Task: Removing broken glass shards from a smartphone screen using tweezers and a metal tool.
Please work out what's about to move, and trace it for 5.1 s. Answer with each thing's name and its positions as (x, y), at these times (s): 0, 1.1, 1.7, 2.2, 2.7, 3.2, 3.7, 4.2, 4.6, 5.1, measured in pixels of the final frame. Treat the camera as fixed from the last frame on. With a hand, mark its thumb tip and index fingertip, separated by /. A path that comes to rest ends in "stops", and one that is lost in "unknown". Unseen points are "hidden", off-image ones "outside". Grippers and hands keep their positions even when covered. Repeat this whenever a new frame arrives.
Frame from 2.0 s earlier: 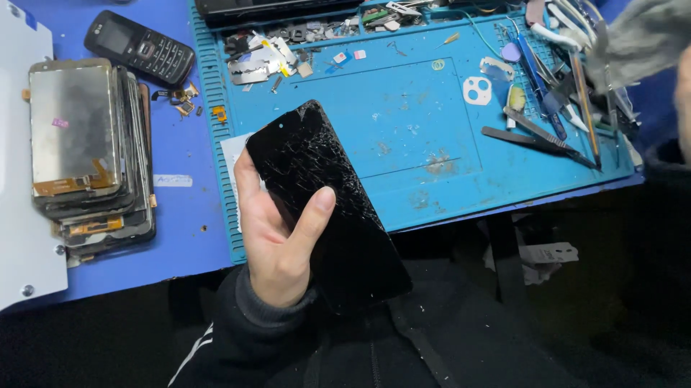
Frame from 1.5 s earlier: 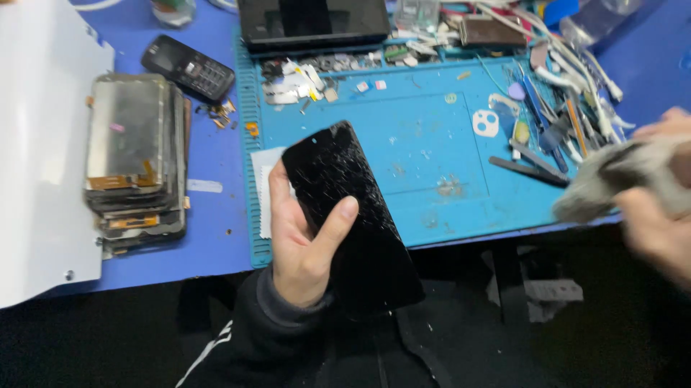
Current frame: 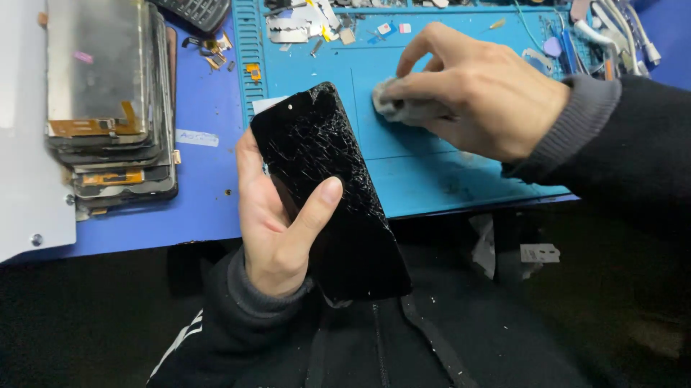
black smartphone with cracked screen: (330, 196) (340, 197) (340, 196) (346, 199) (348, 206) (353, 205) (348, 204) (354, 214) (360, 207) (363, 200)
dirty gray cloth rag: (410, 105) (561, 194) (634, 249) (656, 306) (505, 151) (543, 98) (638, 282) (627, 290) (461, 104) (505, 125)
left hand: (335, 185)/(293, 124) (344, 184)/(302, 120) (346, 188)/(283, 99) (348, 191)/(285, 100) (350, 193)/(302, 112) (354, 193)/(306, 118) (355, 194)/(296, 107) (356, 203)/(307, 123) (360, 196)/(314, 120) (367, 190)/(315, 111)
right hand: (420, 118)/(383, 92) (562, 204)/(521, 190) (608, 240)/(560, 231) (646, 315)/(593, 315) (551, 211)/(531, 203) (552, 118)/(518, 93) (609, 252)/(572, 250) (572, 244)/(550, 234) (470, 105)/(449, 87) (519, 143)/(500, 129)

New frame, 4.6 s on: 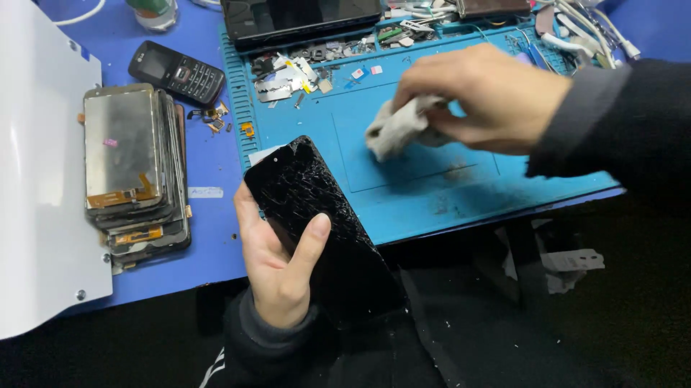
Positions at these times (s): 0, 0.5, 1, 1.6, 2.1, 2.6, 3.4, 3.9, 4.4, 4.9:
black smartphone with cracked screen: (325, 231) (325, 224) (317, 218) (327, 227) (329, 232) (403, 213) (421, 177) (417, 183) (413, 188) (412, 190)
dirty gray cloth rag: (408, 125) (458, 137) (559, 182) (620, 293) (637, 131) (647, 33) (591, 57) stops
metal scalpel: (552, 125) (552, 125) (552, 125) (552, 125) (552, 125) (552, 125) (572, 109) (555, 119) (634, 99) (565, 100)
left hand: (323, 221)/(274, 160) (328, 215)/(271, 152) (319, 210)/(263, 151) (324, 210)/(273, 146) (322, 207)/(272, 141) (399, 194)/(372, 124) (420, 160)/(391, 98) (415, 160)/(381, 98) (411, 163)/(389, 107) (411, 162)/(386, 105)
right hand: (422, 123)/(400, 110) (480, 150)/(464, 139) (588, 190)/(562, 175) (576, 256)/(557, 245) (571, 279)/(562, 268) (623, 83)/(645, 59) (562, 142)/(571, 116) (557, 131)/(556, 117) (644, 120)/(600, 117) (534, 94)/(540, 91)

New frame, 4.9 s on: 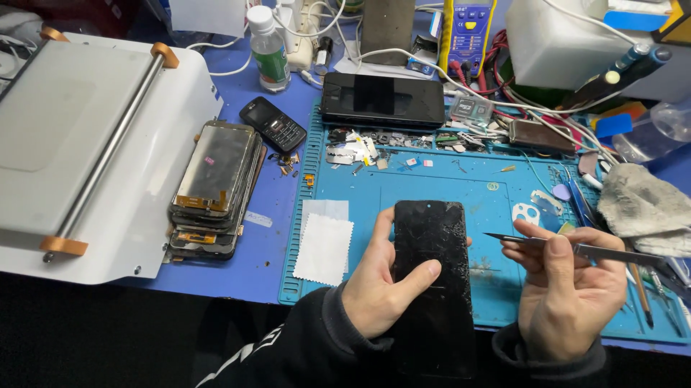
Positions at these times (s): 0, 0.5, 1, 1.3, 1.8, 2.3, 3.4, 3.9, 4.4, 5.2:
black smartphone with cracked screen: (433, 289) (431, 288) (426, 285) (426, 289) (426, 291) (428, 292) (428, 306) (425, 304) (426, 306) (432, 311)
metal scalpel: (583, 250) (570, 246) (594, 257) (577, 258) (564, 253) (565, 252) (527, 249) (512, 252) (503, 254) (517, 249)
left hand: (436, 264)/(426, 212) (435, 265)/(426, 212) (428, 259)/(417, 209) (428, 263)/(417, 213) (430, 267)/(419, 218) (432, 268)/(421, 215) (430, 285)/(431, 244) (427, 285)/(425, 244) (429, 288)/(425, 253) (436, 295)/(419, 236)
right hand: (560, 236)/(567, 234) (553, 234)/(563, 231) (592, 243)/(593, 234) (567, 244)/(573, 240) (543, 246)/(557, 235) (545, 244)/(549, 242) (538, 255)/(537, 252) (530, 260)/(540, 260) (519, 268)/(532, 261) (549, 266)/(536, 269)

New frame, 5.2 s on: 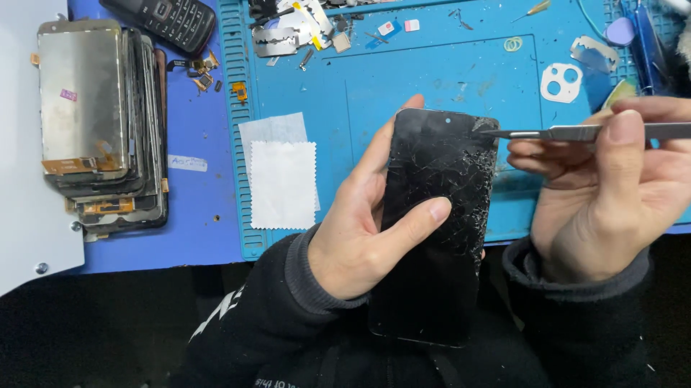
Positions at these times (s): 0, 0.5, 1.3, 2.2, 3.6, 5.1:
black smartphone with cracked screen: (434, 227) (433, 227) (429, 225) (434, 243) (438, 223) (435, 228)
metal scalpel: (599, 133) (585, 144) (572, 137) (580, 137) (641, 185) (662, 210)
left hand: (441, 209)/(416, 109) (440, 208)/(417, 107) (440, 206)/(423, 119) (446, 213)/(427, 108) (446, 184)/(419, 80) (443, 185)/(418, 71)
right hand: (630, 132)/(602, 136) (601, 139)/(609, 136) (570, 124)/(589, 128) (570, 128)/(593, 127) (587, 169)/(623, 166) (591, 150)/(626, 160)

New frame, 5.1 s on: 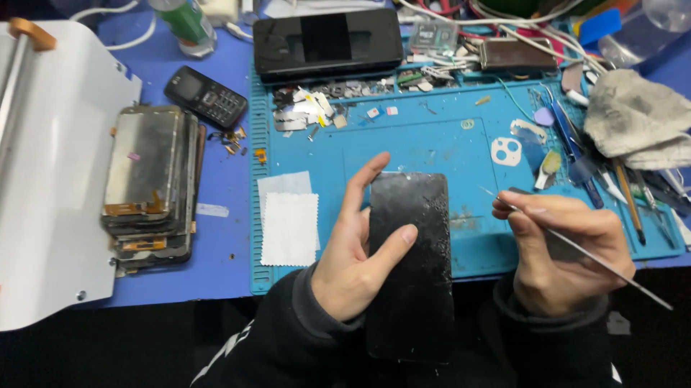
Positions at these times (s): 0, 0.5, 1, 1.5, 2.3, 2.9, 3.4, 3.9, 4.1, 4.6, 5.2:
metal scalpel: (574, 247) (547, 227) (516, 206) (513, 208) (517, 269) (482, 286) (549, 263) (489, 252) (502, 249) (510, 230) (541, 238)
left hand: (412, 232)/(389, 156) (407, 235)/(382, 157) (408, 245)/(381, 168) (408, 245)/(381, 170) (410, 238)/(384, 154) (414, 238)/(390, 156) (412, 233)/(384, 151) (411, 225)/(377, 140) stops
right hand: (517, 206)/(542, 212) (506, 210)/(539, 213) (480, 200)/(505, 205) (472, 201)/(497, 208) (452, 228)/(476, 226) (448, 242)/(459, 235) (491, 211)/(525, 207) (458, 223)/(471, 214) (462, 221)/(470, 214) (461, 214)/(470, 203) (477, 215)/(488, 204)

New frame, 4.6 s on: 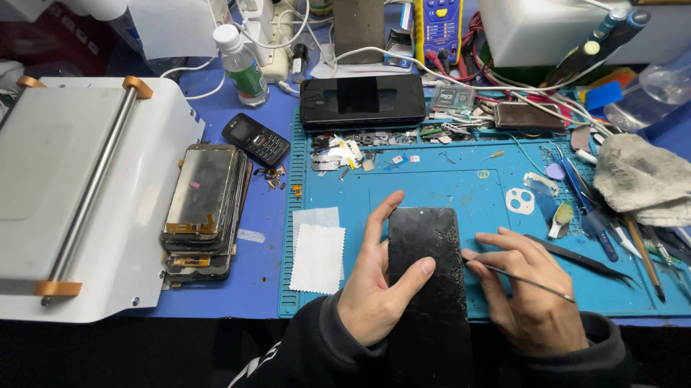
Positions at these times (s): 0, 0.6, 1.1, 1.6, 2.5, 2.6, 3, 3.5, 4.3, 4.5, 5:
black smartphone with cracked screen: (429, 294) (427, 298) (427, 300) (427, 300) (416, 312) (417, 310) (421, 307) (430, 310) (432, 318) (431, 320) (428, 326)
metal scalpel: (518, 278) (548, 285) (538, 279) (537, 276) (540, 252) (535, 252) (518, 253) (520, 233) (493, 231) stops
left hand: (428, 263)/(402, 193) (428, 265)/(402, 195) (427, 267)/(401, 199) (428, 268)/(401, 200) (420, 289)/(393, 215) (420, 290)/(393, 217) (424, 293)/(399, 224) (434, 294)/(413, 221) (438, 301)/(421, 229) (438, 302)/(423, 232) (435, 297)/(424, 230)
right hand: (473, 264)/(480, 252) (487, 264)/(496, 253) (481, 260)/(488, 237) (485, 255)/(490, 239) (527, 245)/(536, 245) (524, 247)/(535, 244) (522, 255)/(527, 256) (511, 236)/(524, 224) (480, 230)/(503, 208) (473, 234)/(491, 205) (476, 234)/(480, 205)

